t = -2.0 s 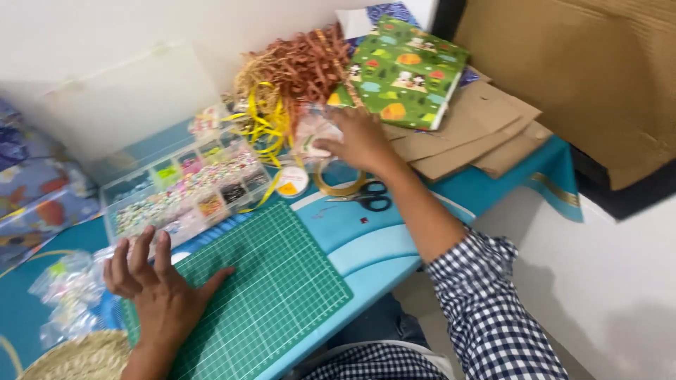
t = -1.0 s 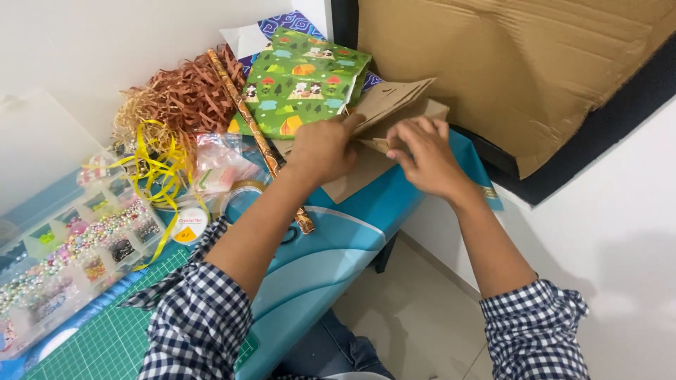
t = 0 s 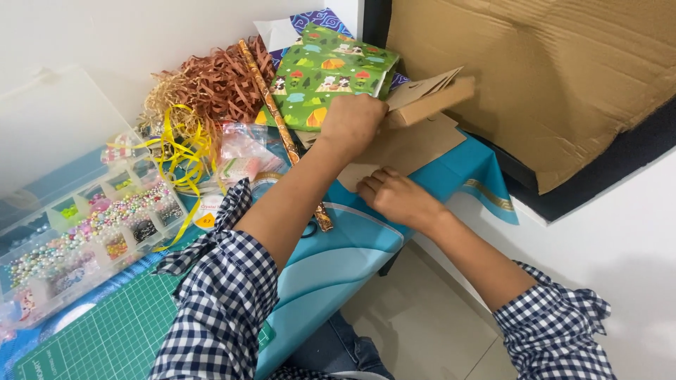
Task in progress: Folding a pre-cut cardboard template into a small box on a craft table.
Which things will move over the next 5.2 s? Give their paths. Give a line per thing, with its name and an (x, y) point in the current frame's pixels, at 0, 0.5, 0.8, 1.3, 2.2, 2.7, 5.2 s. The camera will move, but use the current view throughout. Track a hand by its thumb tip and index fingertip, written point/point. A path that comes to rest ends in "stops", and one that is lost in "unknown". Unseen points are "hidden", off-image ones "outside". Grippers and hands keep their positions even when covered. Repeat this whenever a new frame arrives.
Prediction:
stack of flat brown cardboard templates: (417, 102) (400, 125) (399, 125) (388, 126) (390, 129) (376, 155) (383, 152)
left hand: (371, 125)/(368, 124) (372, 135)/(374, 135) (371, 128)/(372, 124) (355, 140)/(355, 127) (364, 138)/(364, 142) (364, 130)/(363, 131) (193, 283)/(212, 250)
right hand: (361, 196)/(364, 190) (385, 179)/(381, 178) (386, 173)/(384, 175) (390, 119)/(394, 129) (386, 139)/(401, 136) (389, 133)/(385, 125) (288, 34)/(287, 14)

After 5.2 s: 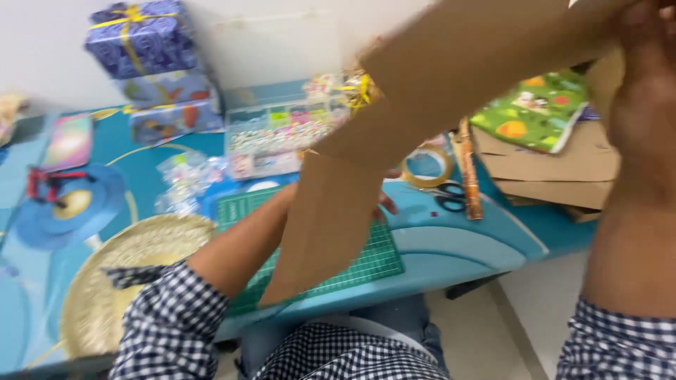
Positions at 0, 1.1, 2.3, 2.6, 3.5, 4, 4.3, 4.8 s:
brown die-cut cardboard box template: (391, 121) (287, 262) (266, 254) (265, 257) (261, 263) (267, 263) (275, 256) (277, 255)
left hand: (377, 197)/(395, 180) outside/(344, 291) (336, 373)/(341, 288) (265, 347)/(288, 287) (291, 292)/(303, 274) (272, 264)/(280, 238) (300, 231)/(278, 185) (285, 216)/(289, 206)
right hand: (614, 20)/(620, 4) (394, 247)/(375, 256) (340, 267)/(339, 206) (347, 302)/(310, 249) (365, 294)/(342, 271) (346, 305)/(323, 276) (351, 287)/(338, 260) (368, 216)/(367, 175)

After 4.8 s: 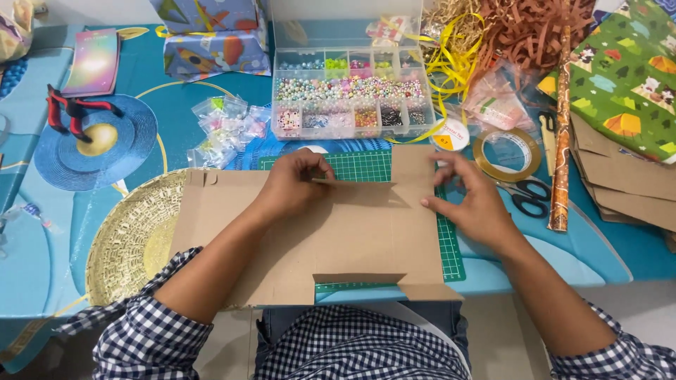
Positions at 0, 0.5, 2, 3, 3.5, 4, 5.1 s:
brown die-cut cardboard box template: (315, 232) (317, 239) (322, 232) (318, 221) (306, 218) (310, 216) (326, 219)
left hand: (328, 189)/(334, 179) (308, 191)/(341, 198) (291, 293)/(307, 283) (306, 298)/(318, 293) (325, 287)/(332, 291) (331, 296)/(334, 302) (372, 299)/(365, 304)
right hand: (424, 206)/(432, 157) (430, 199)/(420, 165) (460, 302)/(437, 259) (397, 280)/(401, 262) (355, 305)/(347, 277) (427, 198)/(414, 173) (425, 197)/(436, 184)

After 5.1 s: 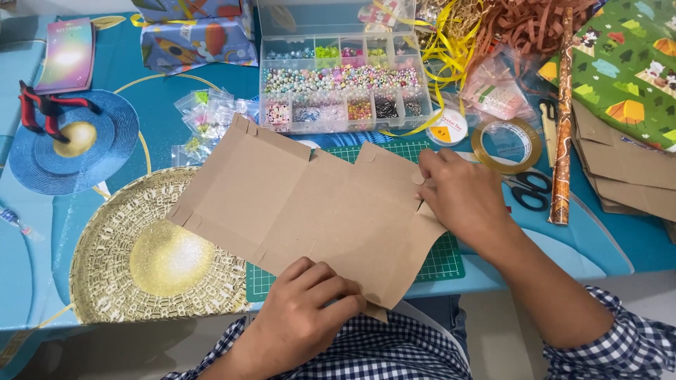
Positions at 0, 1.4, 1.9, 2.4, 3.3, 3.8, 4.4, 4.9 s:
brown die-cut cardboard box template: (317, 216) (316, 218) (315, 223) (315, 227) (315, 203) (327, 187) (317, 185) (322, 207)
clear plastic bead organizer box: (342, 84) (350, 94) (333, 58) (335, 61) (332, 49) stops
left hand: (365, 300)/(358, 304) (363, 272)/(354, 285) unknown
right hand: (419, 190)/(430, 176) outside outside outside (415, 172)/(433, 147) (433, 155)/(432, 138) (415, 176)/(413, 151) (389, 172)/(392, 167)

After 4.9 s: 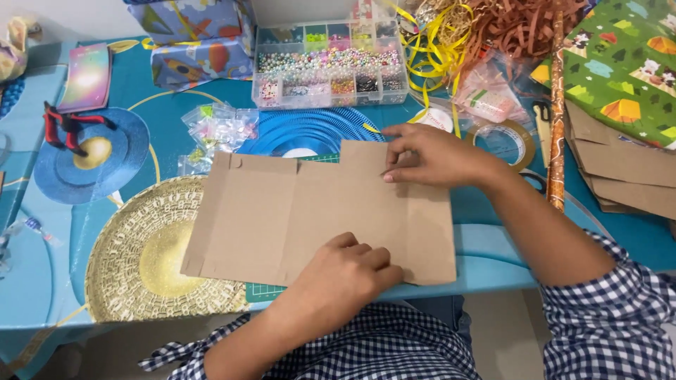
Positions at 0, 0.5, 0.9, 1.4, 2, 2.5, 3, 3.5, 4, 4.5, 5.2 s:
brown die-cut cardboard box template: (322, 216) (330, 202) (333, 198) (314, 190) (310, 192) (312, 197) (312, 198) (309, 199) (300, 209) (298, 208) (309, 199)
left hand: (390, 277)/(391, 278) (357, 246)/(353, 243) (363, 246)/(364, 247) (385, 247)/(381, 242) (391, 233)/(393, 223) (397, 242)/(399, 242) (394, 245)/(398, 247) (397, 244)/(411, 249) (389, 269)/(393, 246) (400, 288)/(395, 258) (349, 240)/(363, 236)
right hand: (387, 180)/(391, 176) (425, 152)/(430, 118) (450, 239)/(443, 228) (406, 245)/(401, 240) (404, 256)/(411, 259) (410, 259)/(409, 263) (408, 261)/(406, 264) (408, 266)/(405, 261) (411, 259)/(420, 261) (413, 254)/(418, 260) (408, 225)/(410, 213)

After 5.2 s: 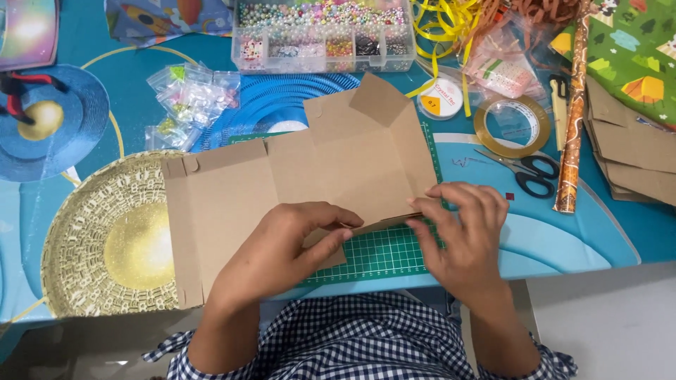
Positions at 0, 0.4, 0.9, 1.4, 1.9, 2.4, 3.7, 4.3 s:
brown die-cut cardboard box template: (301, 185) (300, 183) (303, 192) (291, 203) (297, 207) (299, 205) (312, 212) (312, 213)
left hand: (347, 233)/(361, 227) (352, 274)/(359, 248) (347, 258)/(358, 254) (344, 276)/(334, 285) (332, 274)/(328, 259) (292, 251)/(328, 227) (335, 141)/(356, 127) (311, 147)/(359, 107)
right hand: (410, 214)/(414, 202) (397, 230)/(398, 238) (396, 243)/(400, 248) (400, 273)/(403, 281) (400, 265)/(393, 264) (421, 147)/(429, 115) (410, 131)/(411, 129) (412, 132)/(412, 127)

